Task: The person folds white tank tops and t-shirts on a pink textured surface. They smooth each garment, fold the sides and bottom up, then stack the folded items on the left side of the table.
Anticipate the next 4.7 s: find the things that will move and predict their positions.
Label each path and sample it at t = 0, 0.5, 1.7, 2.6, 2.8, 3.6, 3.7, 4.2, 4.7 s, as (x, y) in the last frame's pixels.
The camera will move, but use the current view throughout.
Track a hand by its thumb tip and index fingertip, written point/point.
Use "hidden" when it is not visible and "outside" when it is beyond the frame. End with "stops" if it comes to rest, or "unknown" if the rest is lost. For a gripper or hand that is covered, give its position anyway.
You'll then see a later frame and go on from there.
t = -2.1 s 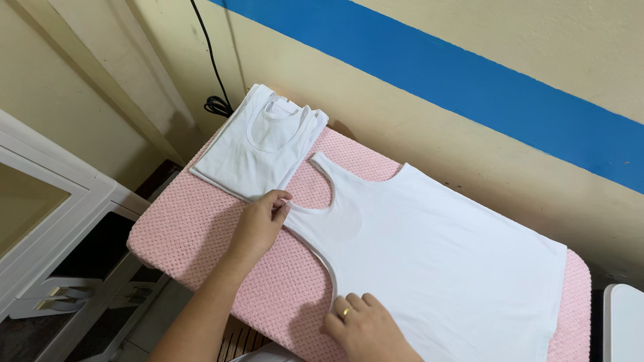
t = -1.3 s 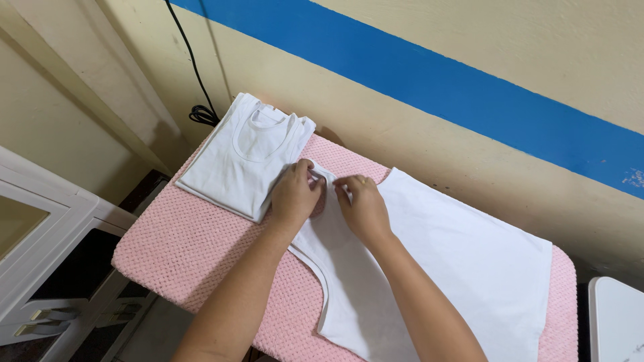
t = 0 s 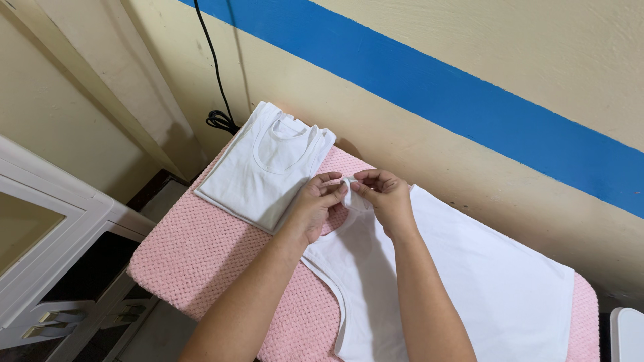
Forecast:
white tank top: (453, 277) (454, 277) (455, 281) (445, 288) (444, 287) (423, 308) (423, 308) (423, 308) (426, 315)
left hand: (345, 187)/(341, 175) (346, 190)/(349, 181) (328, 181)/(324, 171) (326, 187)/(323, 178) (321, 191)/(324, 180) (328, 207)/(318, 181) (316, 231)/(298, 214) (297, 248)/(291, 227) outside/(344, 343)
right hand: (355, 185)/(357, 176) (353, 181)/(350, 173) (360, 186)/(363, 175) (309, 237)/(337, 190) (312, 250)/(336, 199) (542, 322)/(577, 319) (542, 351)/(570, 361) outside outside

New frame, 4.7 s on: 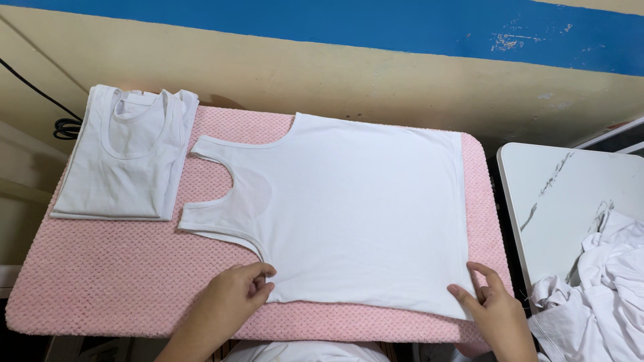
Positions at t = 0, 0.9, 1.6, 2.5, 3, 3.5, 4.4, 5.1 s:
white tank top: (347, 213) (353, 214) (353, 214) (349, 201) (345, 205) (345, 207) (346, 227) (342, 237)
left hand: (274, 287)/(275, 270) (313, 255)/(282, 199) (333, 198)/(319, 165) (305, 107)/(296, 113) (366, 154)/(363, 135) (310, 118)/(298, 115) (292, 196)/(296, 180) (297, 176)/(290, 150)
right hand: (451, 291)/(476, 270) (393, 287)/(436, 233) (401, 209)/(428, 177) (455, 127)/(460, 135) (367, 151)/(370, 126) (443, 140)/(446, 136) (457, 214)/(451, 205) (432, 204)/(452, 185)

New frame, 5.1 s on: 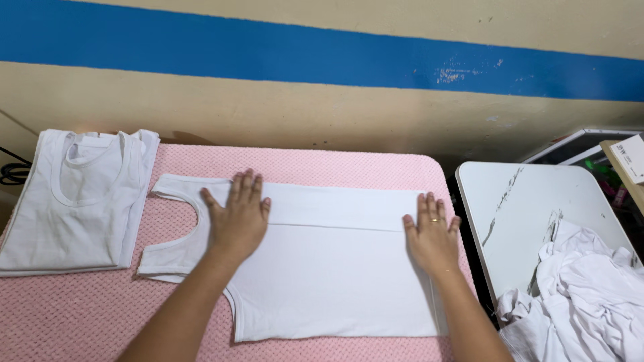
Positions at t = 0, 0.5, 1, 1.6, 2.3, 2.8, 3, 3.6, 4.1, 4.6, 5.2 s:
white tank top: (317, 256) (323, 246) (311, 224) (310, 222) (308, 219) (308, 219) (309, 219) (270, 220) (242, 216) (245, 214) (245, 211)
left hand: (267, 198)/(258, 171) (248, 346)/(263, 313) (256, 239)/(249, 222) (253, 238)/(254, 224) (321, 239)/(316, 210) (280, 232)/(268, 200) (282, 231)/(270, 202) (257, 218)/(265, 199) (188, 220)/(161, 170) (250, 206)/(234, 178) (244, 210)/(233, 187)
right hand: (405, 215)/(423, 195) (444, 332)/(444, 314) (447, 242)/(452, 230) (427, 235)/(435, 228) (331, 237)/(344, 207) (419, 228)/(428, 217) (417, 224)/(420, 215) (322, 209)/(313, 193) (302, 229)/(297, 210) (253, 268)/(256, 189) (307, 206)/(320, 180)

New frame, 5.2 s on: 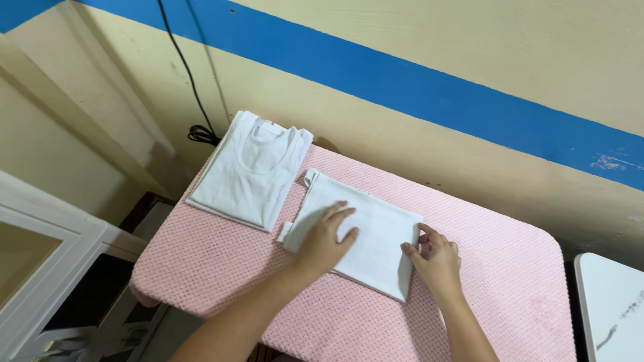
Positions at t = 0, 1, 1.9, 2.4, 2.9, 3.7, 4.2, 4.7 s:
white tank top: (352, 233) (283, 187) (258, 173) (257, 172) (253, 169) (257, 169) (254, 164) (254, 164)
left hand: (358, 232)/(352, 209) (240, 161)/(279, 152) (220, 199)/(196, 180) (268, 220)/(217, 185) (271, 226)/(219, 183) (271, 225)/(215, 183) (250, 222)/(229, 189) (366, 262)/(373, 239)
right hand: (404, 251)/(422, 232) (356, 195)/(325, 193) (290, 184)/(293, 170) (308, 122)/(314, 107) (256, 106)/(273, 84) (257, 134)/(258, 118) (438, 249)/(437, 237) outside

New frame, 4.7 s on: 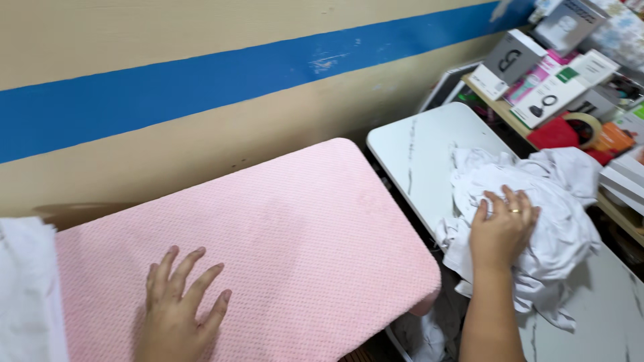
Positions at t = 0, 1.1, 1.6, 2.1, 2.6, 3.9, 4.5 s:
white t-shirt: (528, 206) (336, 234) (302, 258) (290, 264) (290, 295) (277, 286) (278, 289)
left hand: (225, 297)/(217, 270) (209, 270)/(177, 235) (211, 249)/(177, 226) (138, 312)/(144, 300) (176, 286)/(155, 302) (228, 240)/(224, 227) (226, 235)/(230, 227)
right hand: (482, 204)/(485, 200) (429, 153)/(408, 136) (342, 196)/(348, 179) (371, 190)/(366, 186) (338, 208)/(336, 202) (261, 254)/(256, 230) (262, 255)/(245, 222)

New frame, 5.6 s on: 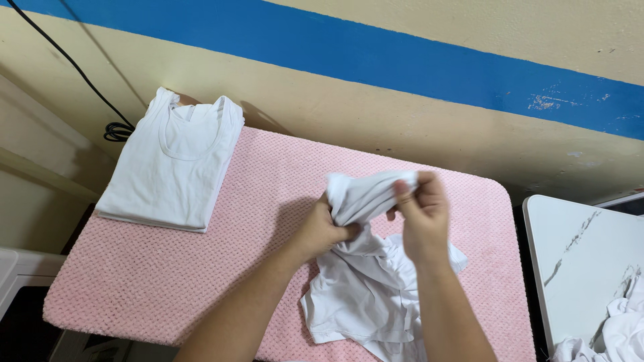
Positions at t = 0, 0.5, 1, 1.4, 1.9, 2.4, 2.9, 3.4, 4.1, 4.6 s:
white t-shirt: (370, 261) (381, 206) (370, 215) (356, 214) (352, 219) (351, 236) (353, 242) (351, 236) (353, 209) (370, 199)
left hand: (361, 229)/(354, 198) (319, 185)/(312, 173) (345, 212)/(337, 190) (322, 188)/(316, 170) (315, 193)/(321, 175) (329, 198)/(324, 183) (330, 199)/(327, 182) (329, 193)/(352, 185) (316, 179)/(331, 174) (338, 217)/(332, 201)
right hand: (401, 182)/(404, 184) (637, 197)/outside (349, 222)/(348, 203) (361, 237)/(368, 211) (350, 222)/(362, 182) (349, 236)/(357, 220) (352, 223)/(352, 193) (351, 219)/(359, 198) (360, 213)/(379, 194) (425, 171)/(410, 159)

